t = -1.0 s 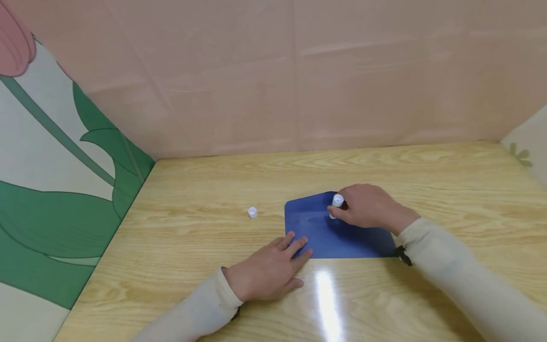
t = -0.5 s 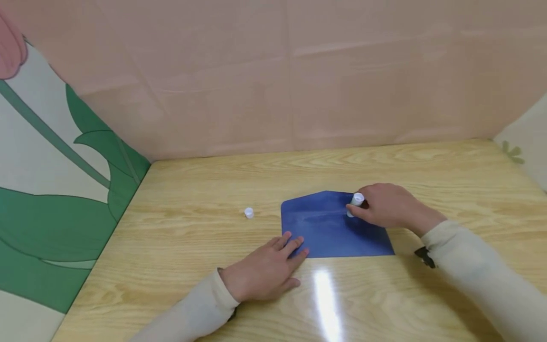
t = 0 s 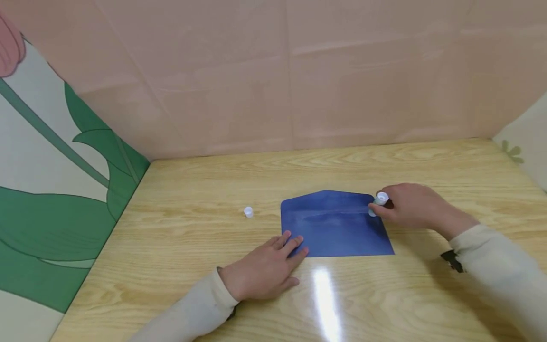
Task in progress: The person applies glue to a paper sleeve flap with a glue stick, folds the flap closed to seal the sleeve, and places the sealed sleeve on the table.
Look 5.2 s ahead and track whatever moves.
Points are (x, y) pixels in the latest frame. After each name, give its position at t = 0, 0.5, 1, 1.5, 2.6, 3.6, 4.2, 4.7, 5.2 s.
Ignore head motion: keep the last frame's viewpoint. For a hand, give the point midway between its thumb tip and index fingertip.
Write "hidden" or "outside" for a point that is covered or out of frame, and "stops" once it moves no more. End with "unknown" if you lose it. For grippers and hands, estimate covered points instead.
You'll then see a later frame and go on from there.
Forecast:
white and green glue stick: (378, 203) (385, 203) (382, 198) (320, 205) (286, 208) (292, 208) (320, 207) (351, 204) (377, 203)
right hand: (389, 211) (395, 210) (392, 205) (331, 213) (295, 215) (301, 217) (332, 215) (361, 212) (386, 211)

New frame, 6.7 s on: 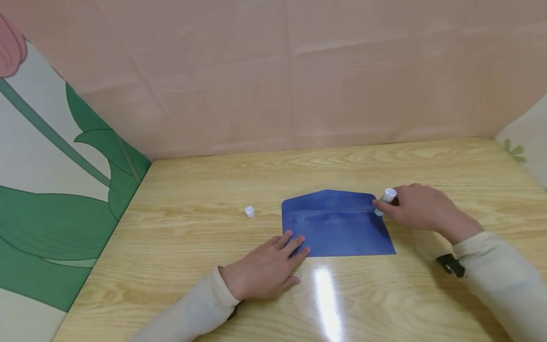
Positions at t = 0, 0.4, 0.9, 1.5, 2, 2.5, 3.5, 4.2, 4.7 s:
white and green glue stick: (385, 200) (363, 205) (299, 209) (286, 209) (283, 205) (282, 206) (308, 208) (346, 205) (371, 205)
right hand: (396, 211) (371, 216) (306, 213) (294, 216) (294, 214) (294, 215) (321, 218) (360, 216) (383, 217)

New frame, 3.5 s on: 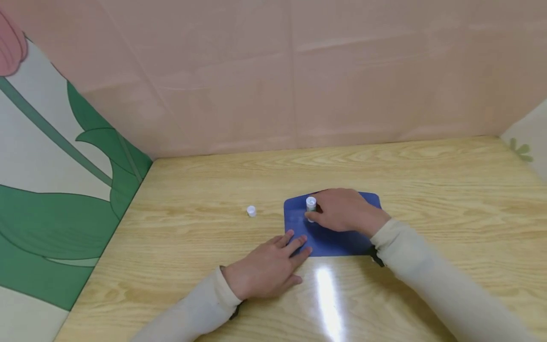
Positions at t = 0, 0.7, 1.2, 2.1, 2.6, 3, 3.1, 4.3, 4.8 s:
blue paper envelope: (336, 237) (336, 237) (336, 237) (336, 237) (336, 237) (336, 237) (336, 237) (350, 231) (349, 232)
white and green glue stick: (311, 207) (349, 205) (375, 204) (389, 204) (394, 201) (365, 235) (365, 240) (368, 245) (368, 244)
right hand: (324, 218) (363, 216) (387, 217) (398, 214) (402, 211) (372, 238) (372, 243) (374, 250) (375, 250)

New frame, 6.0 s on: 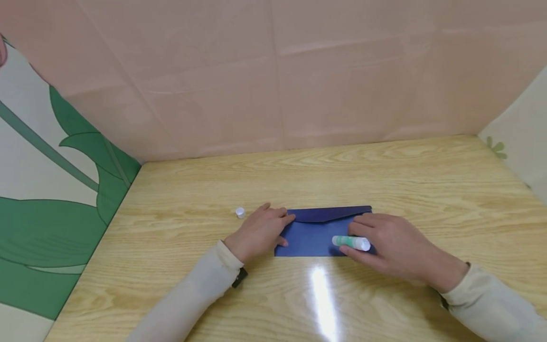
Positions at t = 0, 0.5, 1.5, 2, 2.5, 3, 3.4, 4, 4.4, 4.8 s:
blue paper envelope: (324, 232) (322, 235) (322, 235) (321, 238) (316, 230) (316, 230) (320, 232) (336, 230) (326, 232) (322, 233)
white and green glue stick: (351, 242) (351, 243) (348, 246) (348, 248) (350, 248) (349, 248) (347, 248) (349, 246) (363, 250) (362, 252)
left hand: (302, 231) (301, 234) (315, 237) (320, 241) (312, 233) (320, 232) (337, 232) (344, 225) (332, 233) (343, 228)
right hand: (358, 249) (358, 248) (354, 251) (354, 252) (356, 252) (355, 253) (354, 254) (357, 253) (368, 255) (369, 258)

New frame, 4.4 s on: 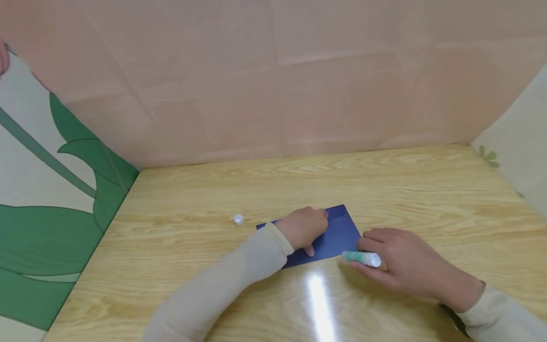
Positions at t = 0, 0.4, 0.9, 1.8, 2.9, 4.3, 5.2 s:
blue paper envelope: (324, 239) (321, 240) (317, 240) (316, 241) (310, 237) stops
white and green glue stick: (362, 257) (361, 260) (359, 263) (347, 265) stops
left hand: (330, 240) (341, 235) (333, 236) (327, 242) (315, 240) (310, 244) (291, 242)
right hand: (367, 263) (368, 266) (364, 269) (352, 271) stops

